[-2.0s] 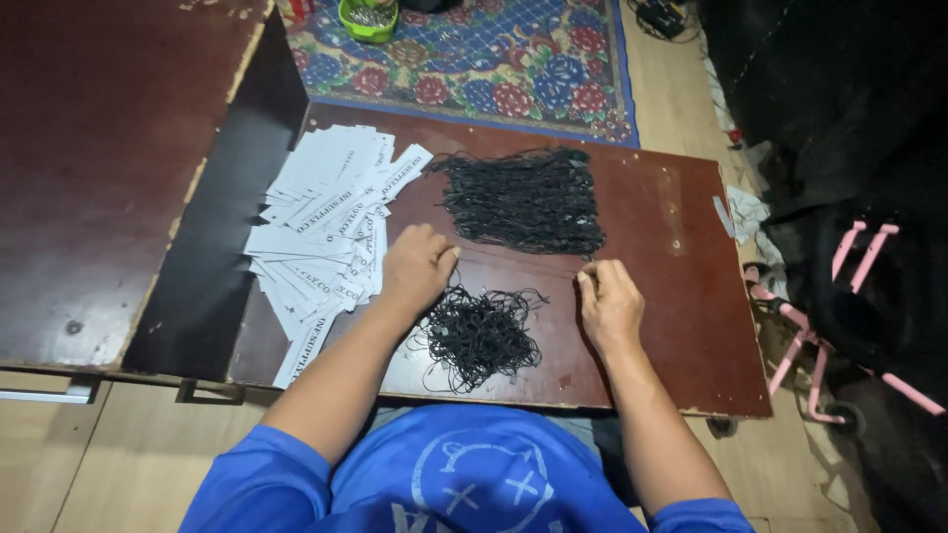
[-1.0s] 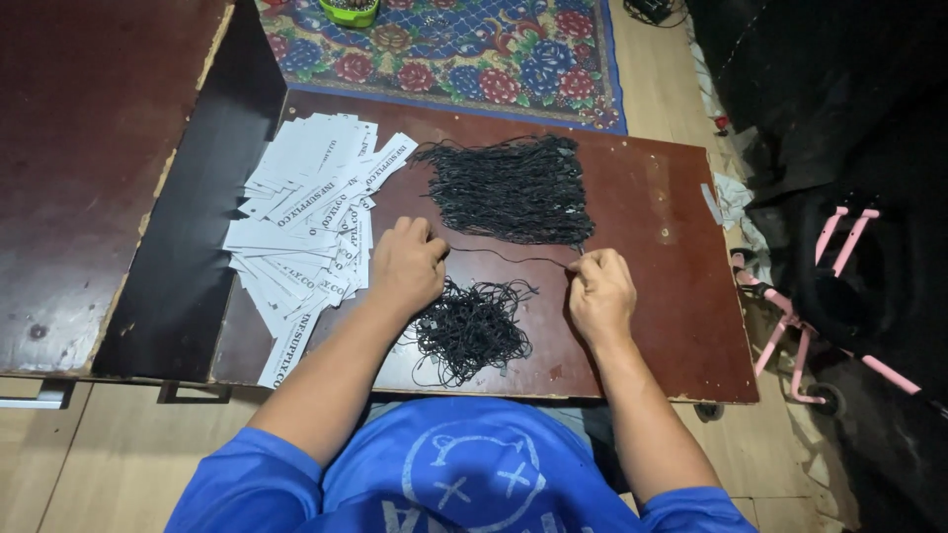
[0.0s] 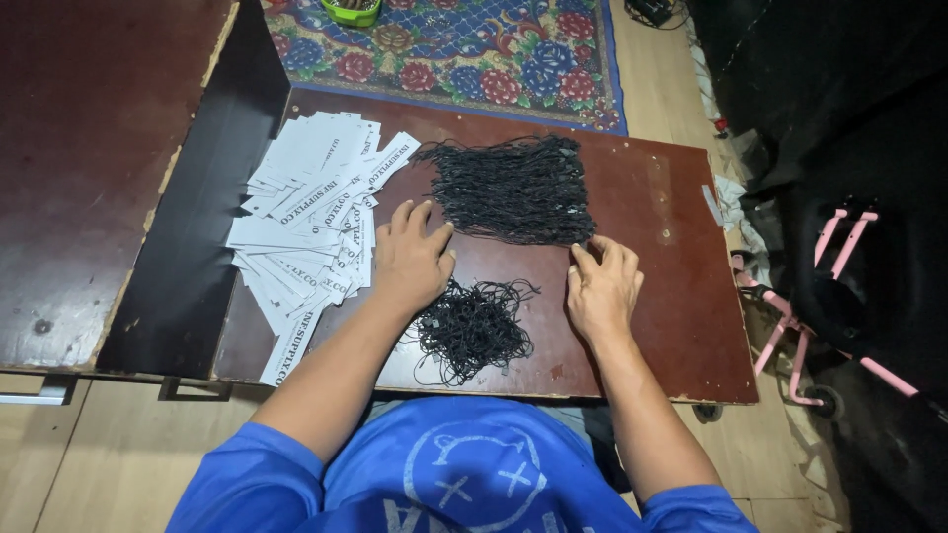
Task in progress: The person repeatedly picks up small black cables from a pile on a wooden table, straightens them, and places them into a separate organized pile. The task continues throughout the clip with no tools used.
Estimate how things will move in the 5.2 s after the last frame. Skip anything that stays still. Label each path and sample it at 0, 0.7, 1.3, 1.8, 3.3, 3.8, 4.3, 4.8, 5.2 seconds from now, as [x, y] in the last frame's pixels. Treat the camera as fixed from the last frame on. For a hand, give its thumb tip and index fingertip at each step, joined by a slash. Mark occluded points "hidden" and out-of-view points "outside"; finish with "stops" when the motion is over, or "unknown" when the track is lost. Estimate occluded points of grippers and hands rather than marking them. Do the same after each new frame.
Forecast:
thin black cable: hidden hidden hidden hidden [522, 298] [519, 302] [516, 303] [527, 290] [540, 277]
left hand: [449, 251]/[448, 230] [493, 291]/[477, 287] [496, 294]/[492, 283] [499, 285]/[498, 283] [513, 303]/[523, 305] [512, 299]/[525, 295] [508, 301]/[522, 299] [537, 317]/[543, 261] [508, 288]/[516, 290]
right hand: [575, 271]/[574, 253] [515, 326]/[515, 302] [532, 294]/[529, 292] [487, 325]/[495, 318] [533, 307]/[531, 289] [523, 310]/[525, 305] [519, 308]/[519, 295] [538, 294]/[532, 287] [585, 270]/[582, 267]

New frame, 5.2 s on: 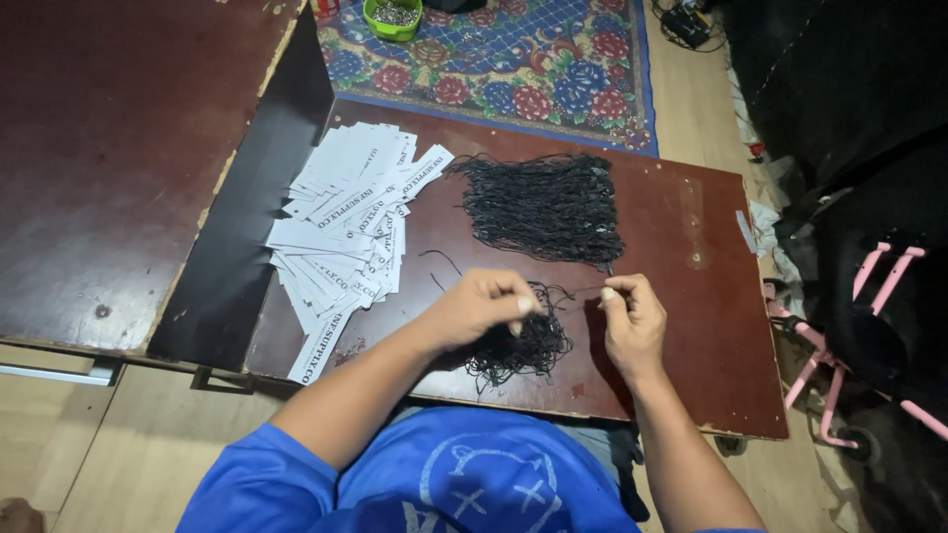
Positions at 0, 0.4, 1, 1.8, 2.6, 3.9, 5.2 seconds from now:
thin black cable: [564, 295] [553, 288] [536, 271] [536, 273] [531, 270] [531, 273] [541, 265]
left hand: [532, 304]/[540, 306] [521, 295]/[515, 300] [480, 259]/[470, 257] [464, 271]/[469, 269] [463, 271]/[467, 269] [463, 272]/[465, 271] [499, 282]/[495, 272]
right hand: [610, 291]/[607, 287] [601, 290]/[598, 287] [598, 285]/[599, 279] [609, 295]/[599, 285] [601, 296]/[597, 280] [594, 296]/[595, 284] [548, 321]/[554, 317]

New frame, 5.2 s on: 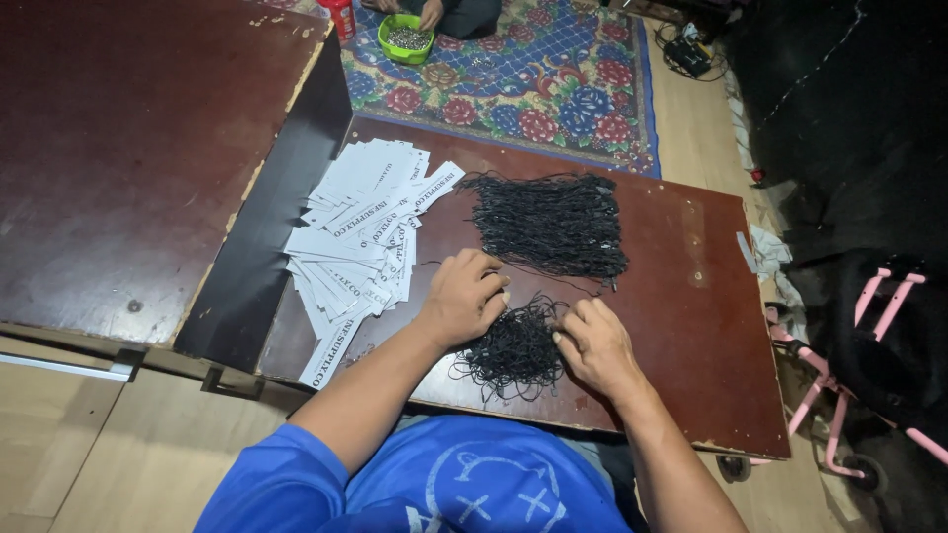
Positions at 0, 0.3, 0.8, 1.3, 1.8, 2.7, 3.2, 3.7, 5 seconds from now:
thin black cable: hidden [559, 317] [555, 321] [574, 319] [578, 310] [561, 287] [547, 285] stops
left hand: [508, 293]/[504, 283] [508, 293]/[505, 287] [541, 321]/[542, 306] [553, 325]/[560, 325] [536, 357]/[560, 276] [508, 275]/[508, 275] [489, 273]/[473, 275] [480, 268]/[471, 270] [485, 274]/[479, 280]
right hand: [555, 333]/[560, 329] [565, 327]/[566, 328] [560, 330]/[565, 327] [595, 316]/[595, 317] [619, 311]/[613, 302] [632, 304]/[630, 295] [611, 300]/[613, 295] [616, 301]/[613, 293] [609, 307]/[602, 302]

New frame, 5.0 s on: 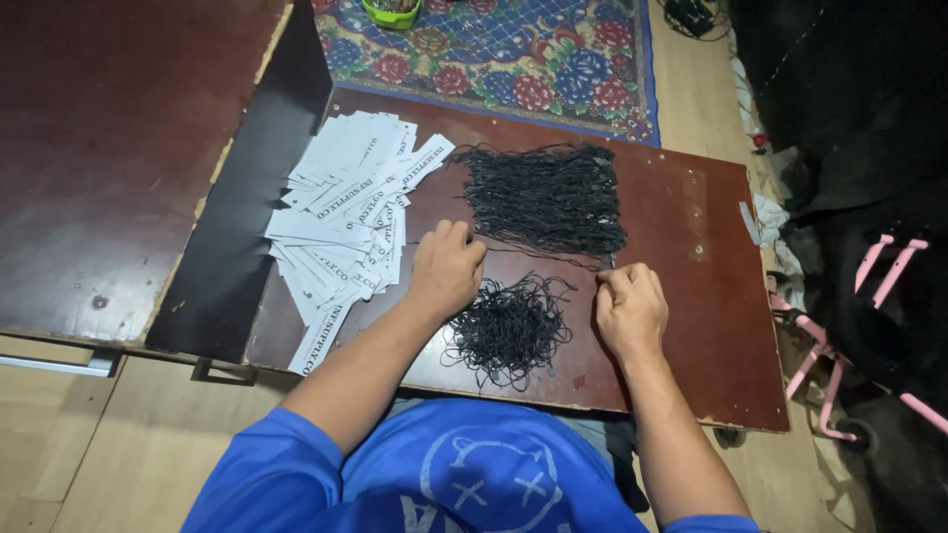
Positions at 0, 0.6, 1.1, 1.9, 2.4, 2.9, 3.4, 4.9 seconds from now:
left hand: [479, 254]/[473, 260] [482, 256]/[484, 240] [505, 271]/[506, 258] [494, 268]/[498, 266] [498, 269]/[502, 267] [499, 269]/[502, 269] [503, 276]/[506, 272] [549, 297]/[554, 297]
right hand: [607, 285]/[601, 280] [609, 281]/[606, 263] [584, 286]/[579, 266] [546, 319]/[545, 314] [570, 307]/[562, 300] [576, 304]/[563, 299] [575, 306]/[566, 297] [570, 315]/[568, 314]

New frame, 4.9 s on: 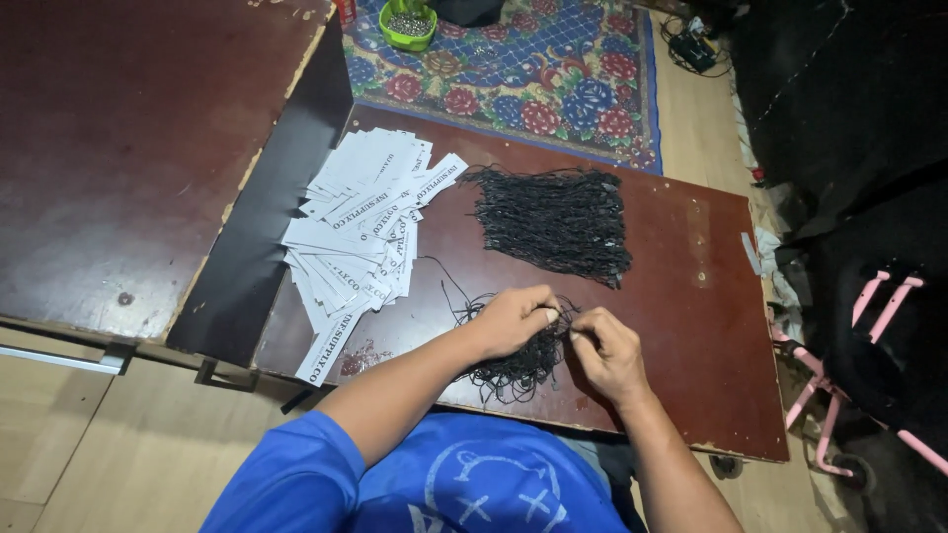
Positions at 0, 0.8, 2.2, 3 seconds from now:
thin black cable: [564, 318] [559, 315] [565, 326] [576, 297]
left hand: [555, 313]/[559, 313] [544, 315]/[555, 311] [570, 352]/[579, 307] [560, 301]/[562, 311]
right hand: [574, 331]/[573, 330] [559, 335]/[562, 331] [577, 324]/[570, 319] [601, 305]/[601, 302]

